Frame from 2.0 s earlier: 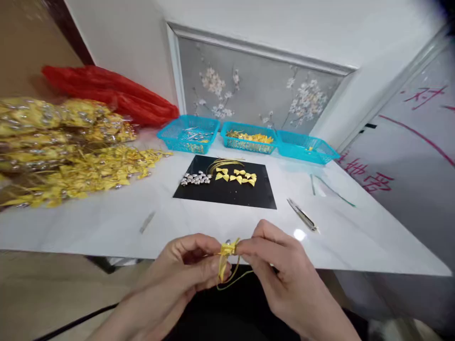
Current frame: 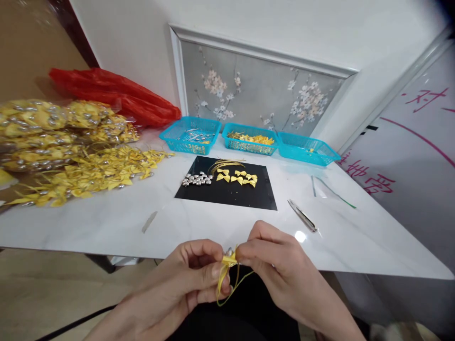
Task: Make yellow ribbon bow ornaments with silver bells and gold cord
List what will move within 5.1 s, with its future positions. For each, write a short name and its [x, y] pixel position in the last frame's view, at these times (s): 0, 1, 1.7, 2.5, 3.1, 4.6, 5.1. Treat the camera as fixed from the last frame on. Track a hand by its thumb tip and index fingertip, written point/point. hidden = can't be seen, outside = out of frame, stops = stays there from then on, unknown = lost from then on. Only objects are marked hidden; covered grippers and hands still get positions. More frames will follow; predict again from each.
yellow ribbon bow with silver bell and gold cord: [228, 260] [225, 266] [229, 261] [219, 274] [217, 245] [211, 237] [211, 227]
left hand: [228, 268]/[221, 260] [229, 272]/[222, 263] [230, 264]/[220, 270] [228, 265]/[225, 267] [212, 248]/[214, 251] [208, 244]/[205, 243] [211, 231]/[206, 231]
right hand: [247, 250]/[232, 271] [251, 259]/[237, 281] [260, 252]/[242, 250] [235, 258]/[218, 281] [241, 278]/[225, 296] unknown

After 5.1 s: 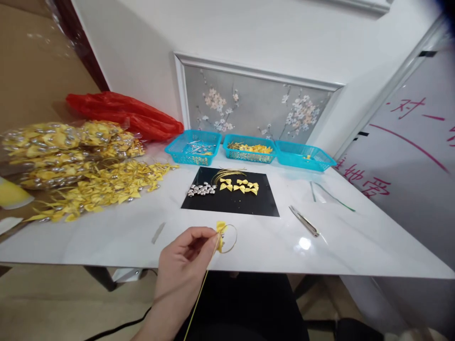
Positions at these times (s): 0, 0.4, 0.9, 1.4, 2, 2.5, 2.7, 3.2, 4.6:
yellow ribbon bow with silver bell and gold cord: [220, 234] [231, 247] [242, 258] [243, 257] [246, 253] [250, 255] [252, 257] [249, 258] [253, 256]
left hand: [221, 238]/[216, 238] [230, 251]/[227, 253] [236, 258]/[243, 273] [227, 257]/[240, 265] [231, 258]/[241, 265] [236, 252]/[246, 268] [238, 253]/[247, 271] [239, 261]/[251, 264] [233, 256]/[252, 263]

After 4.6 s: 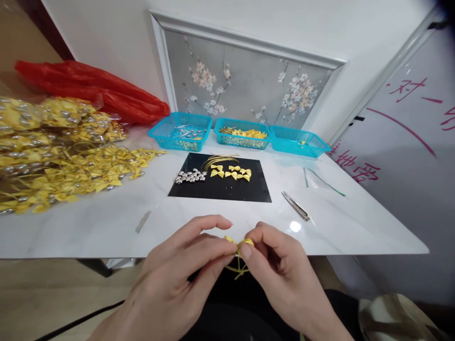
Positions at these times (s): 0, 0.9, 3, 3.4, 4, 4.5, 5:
yellow ribbon bow with silver bell and gold cord: [238, 246] [238, 249] [225, 236] [226, 235] [227, 232] [227, 234] [225, 237]
left hand: [217, 247]/[237, 253] [214, 246]/[234, 254] [225, 233]/[224, 250] [224, 235]/[224, 248] [227, 230]/[222, 249] [226, 229]/[222, 245] [233, 241]/[222, 254]

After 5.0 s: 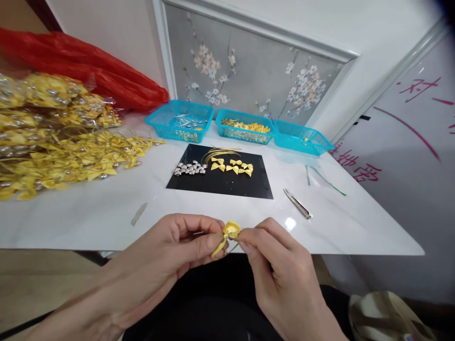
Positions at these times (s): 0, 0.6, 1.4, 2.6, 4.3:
left hand: [238, 239]/[225, 253] [240, 239]/[229, 256] [243, 243]/[235, 260] [232, 235]/[229, 250] [211, 234]/[216, 250]
right hand: [252, 240]/[231, 243] [254, 238]/[233, 245] [248, 249]/[227, 252] [262, 237]/[247, 242] unknown

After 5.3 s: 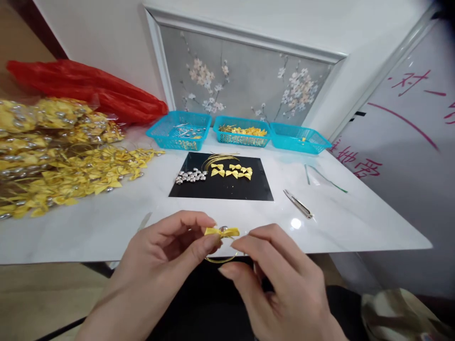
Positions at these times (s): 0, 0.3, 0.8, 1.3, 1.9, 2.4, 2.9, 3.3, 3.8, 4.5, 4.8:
yellow ribbon bow with silver bell and gold cord: [223, 233] [225, 233] [217, 228] [220, 232] [218, 234] [218, 232] [217, 235] [218, 235] [219, 239] [224, 242] [222, 243]
left hand: [218, 237]/[215, 231] [217, 241]/[221, 239] [216, 233]/[219, 230] [221, 231]/[229, 236] [215, 236]/[223, 228] [224, 222]/[225, 216] [216, 237]/[224, 237] [215, 243]/[220, 241] [216, 247]/[218, 245] [216, 242]/[224, 242] [213, 233]/[221, 230]
right hand: [236, 251]/[230, 248] [239, 243]/[231, 245] [230, 236]/[224, 236] [239, 227]/[224, 240] [233, 230]/[226, 248] [240, 226]/[223, 236] [236, 229]/[219, 241] [231, 239]/[219, 251] [236, 242]/[223, 261] [231, 229]/[237, 247] [229, 227]/[240, 250]

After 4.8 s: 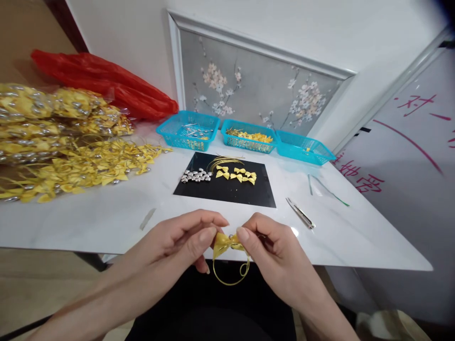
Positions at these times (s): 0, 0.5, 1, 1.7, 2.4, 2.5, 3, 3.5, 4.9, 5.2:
yellow ribbon bow with silver bell and gold cord: [230, 242] [230, 239] [225, 236] [223, 239] [227, 242] [227, 242] [224, 243] [224, 243] [223, 230] [228, 227]
left hand: [222, 232]/[229, 231] [228, 241]/[226, 254] [210, 242]/[221, 262] [226, 243]/[228, 255] [232, 239]/[225, 249] [232, 239]/[228, 250] [221, 237]/[223, 251] [221, 235]/[223, 251] [221, 235]/[229, 249] [224, 225]/[225, 238]
right hand: [237, 228]/[247, 252] [248, 243]/[240, 240] [247, 243]/[248, 260] [247, 258]/[222, 240] [241, 238]/[228, 246] [240, 237]/[227, 244] [239, 238]/[225, 242] [239, 238]/[225, 248] [232, 232]/[222, 241] [246, 210]/[246, 221]

